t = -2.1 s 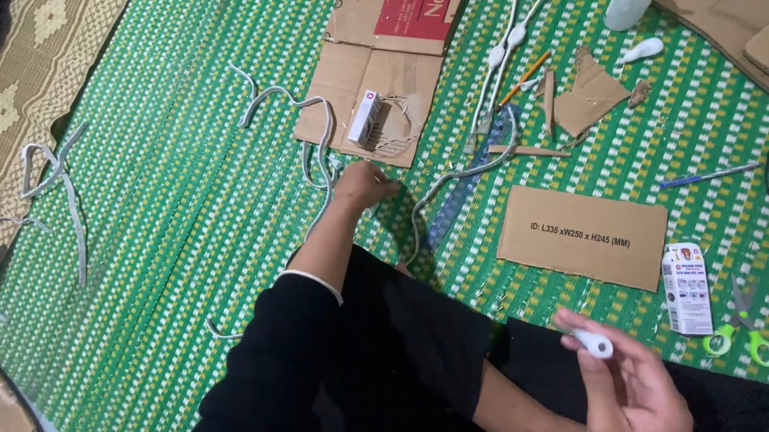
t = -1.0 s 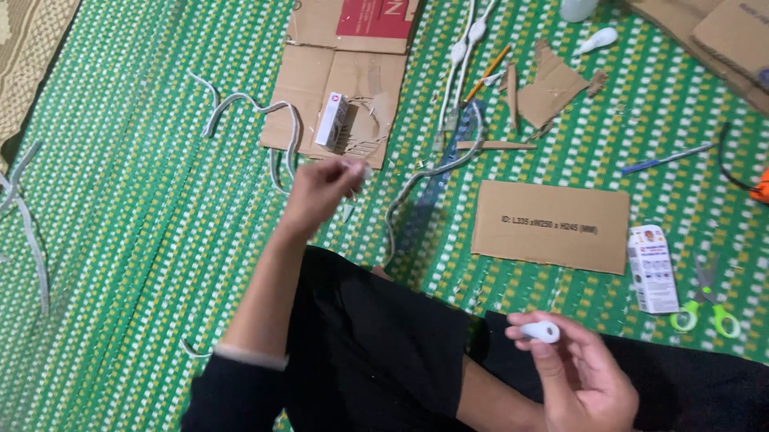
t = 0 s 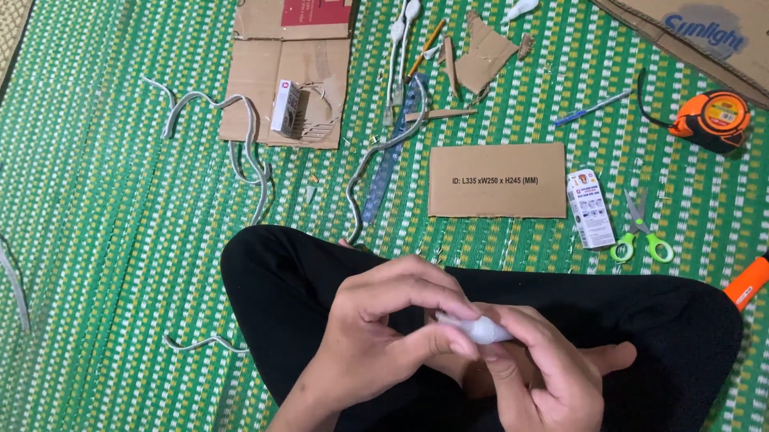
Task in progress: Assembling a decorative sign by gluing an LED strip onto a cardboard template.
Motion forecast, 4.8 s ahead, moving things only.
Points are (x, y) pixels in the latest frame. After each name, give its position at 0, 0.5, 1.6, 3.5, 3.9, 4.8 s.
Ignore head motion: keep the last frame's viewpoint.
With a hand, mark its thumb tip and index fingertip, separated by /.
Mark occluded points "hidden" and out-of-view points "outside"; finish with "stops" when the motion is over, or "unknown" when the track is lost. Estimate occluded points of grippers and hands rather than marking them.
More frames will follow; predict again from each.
small white super glue bottle: (497, 332) (505, 348) (496, 363) hidden hidden (548, 270)
white glue nozzle cap: (471, 326) (484, 337) (500, 357) hidden hidden (548, 267)
left hand: (473, 346)/(469, 317) (487, 354)/(479, 317) (516, 386)/(511, 361) unknown
right hand: (481, 349)/(490, 313) (482, 358)/(495, 327) (478, 366)/(480, 349) unknown

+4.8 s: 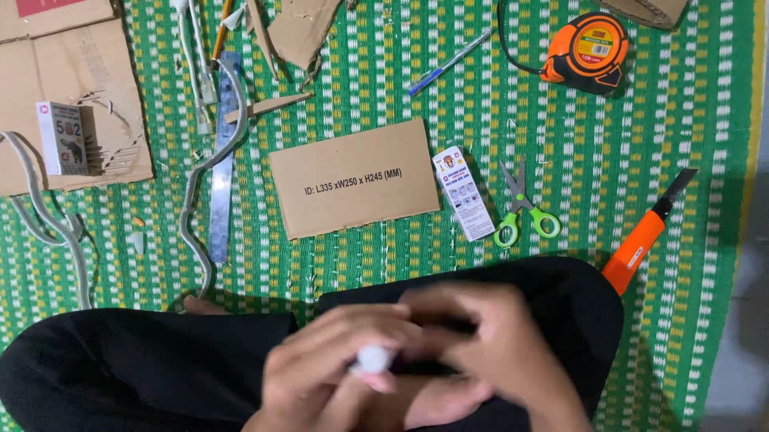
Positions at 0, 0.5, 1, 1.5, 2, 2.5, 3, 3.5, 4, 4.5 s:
small white super glue bottle: (374, 364) (324, 348) (259, 421) outside outside outside outside outside outside outside
white glue nozzle cap: (374, 358) (304, 346) (239, 398) outside outside outside outside outside outside outside
white super glue box with monkey logo: (464, 194) (460, 175) hidden hidden hidden hidden hidden (473, 236) (391, 307) (391, 307)
left hand: (393, 370)/(403, 342) (325, 355)/(336, 330) (255, 425)/(290, 387) outside outside outside outside outside outside outside
right hand: (421, 349)/(408, 313) (456, 201)/(487, 191) (386, 427)/(480, 353) outside/(418, 416) outside/(415, 429) outside/(417, 427) (412, 416)/(471, 353) (528, 133)/(571, 122) (529, 199)/(559, 181) (538, 198)/(571, 155)

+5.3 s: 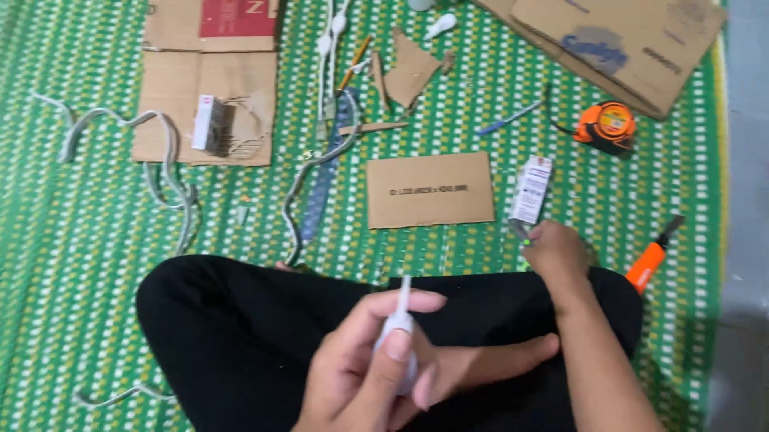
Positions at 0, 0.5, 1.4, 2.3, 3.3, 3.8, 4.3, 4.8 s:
small white super glue bottle: (398, 355) (384, 336) (400, 305) (375, 316) hidden hidden hidden hidden
white glue nozzle cap: (402, 305) (385, 293) (409, 277) (397, 286) (434, 328) (453, 348) stops
green-handled scissors: (525, 236) (538, 238) (526, 243) (440, 268) outside outside (349, 430) (374, 419)
left hand: (404, 337)/(437, 297) (385, 312)/(414, 295) (412, 297)/(436, 283) (402, 309)/(426, 287) (433, 343)/(437, 329) (447, 354)/(454, 354) (444, 347)/(453, 343) (446, 355)/(455, 351)
right hand: (532, 253)/(533, 245) (526, 274)/(546, 268) (541, 250)/(555, 243) (523, 251)/(511, 218) (495, 411)/(505, 337) outside/(511, 352) (488, 429)/(522, 324) (490, 431)/(522, 348)

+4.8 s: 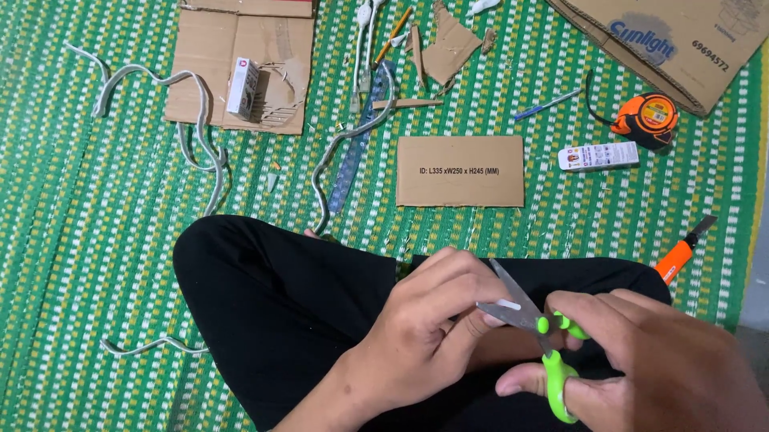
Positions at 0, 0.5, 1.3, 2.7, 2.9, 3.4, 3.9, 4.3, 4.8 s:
white glue nozzle cap: (508, 305) (511, 303) (503, 287) (498, 294) (496, 313) (495, 324) (523, 319) stops
green-handled scissors: (544, 330) (552, 333) (535, 317) (592, 289) (609, 284) (607, 284) (556, 349) stops
left hand: (506, 314)/(516, 311) (503, 310)/(514, 307) (497, 295)/(506, 294) (498, 299)/(503, 309) (501, 312)/(510, 323) (508, 320)/(512, 333) (525, 343)/(545, 309) (536, 346)/(544, 314) (539, 343)/(534, 331)
right hand: (516, 401)/(557, 324) (549, 396)/(601, 379) (519, 376)/(551, 318) (549, 339)/(596, 297) (563, 338)/(608, 307) (564, 330)/(613, 299) (519, 396)/(554, 310) (521, 397)/(552, 327) (519, 409)/(553, 340)

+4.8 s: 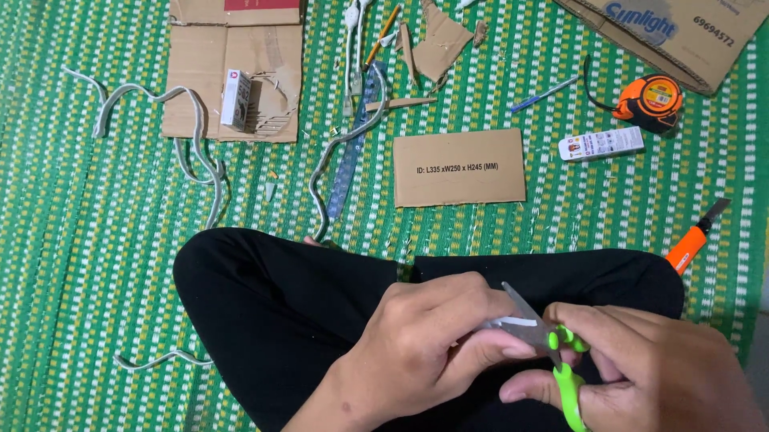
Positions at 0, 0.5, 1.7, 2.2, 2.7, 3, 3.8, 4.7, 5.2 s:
small white super glue bottle: (479, 319) (476, 316) (483, 330) (488, 339) (480, 339) (470, 332) (424, 244) (419, 191) (417, 175)
white glue nozzle cap: (514, 320) (505, 315) (516, 330) (524, 342) (513, 339) (500, 330) (434, 231) (437, 186) (433, 167)
green-handled scissors: (554, 342) (548, 338) (552, 346) (554, 353) (550, 355) (547, 356) (635, 215) (589, 221) (589, 221)
orange utility knife: (694, 239) (694, 239) (694, 239) (694, 239) (694, 239) (694, 239) (694, 239) (675, 190) (454, 174)
left hand: (527, 340)/(521, 328) (523, 348)/(504, 308) (538, 360)/(532, 296) (538, 380)/(545, 296) (534, 379)/(528, 302) (522, 370)/(518, 310) (445, 248)/(454, 237) (434, 198)/(439, 176) (432, 172)/(426, 164)
right hand: (523, 404)/(554, 333) (525, 398)/(544, 324) (508, 395)/(540, 310) (546, 384)/(540, 314) (512, 412)/(548, 336) (541, 384)/(550, 358) (597, 243)/(655, 218) (660, 208)/(664, 210) (451, 205)/(453, 211)

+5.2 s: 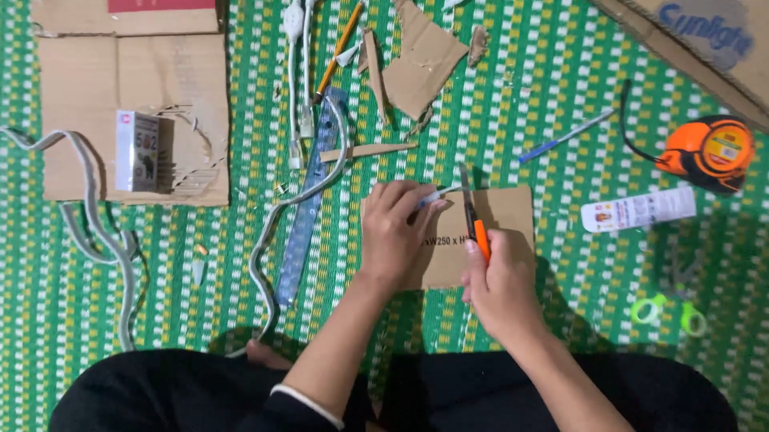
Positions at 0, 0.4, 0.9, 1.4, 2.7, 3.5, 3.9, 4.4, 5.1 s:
orange utility knife: (477, 224) (462, 219) (465, 225) (465, 228) (463, 215) (462, 226) (460, 218) stops
right hand: (470, 246)/(472, 242) (465, 247)/(479, 232) (467, 255)/(480, 242) (467, 259)/(480, 244) (461, 243)/(463, 209) (464, 258)/(464, 220) (456, 247)/(459, 215) (460, 251)/(460, 219) (463, 249)/(461, 213)

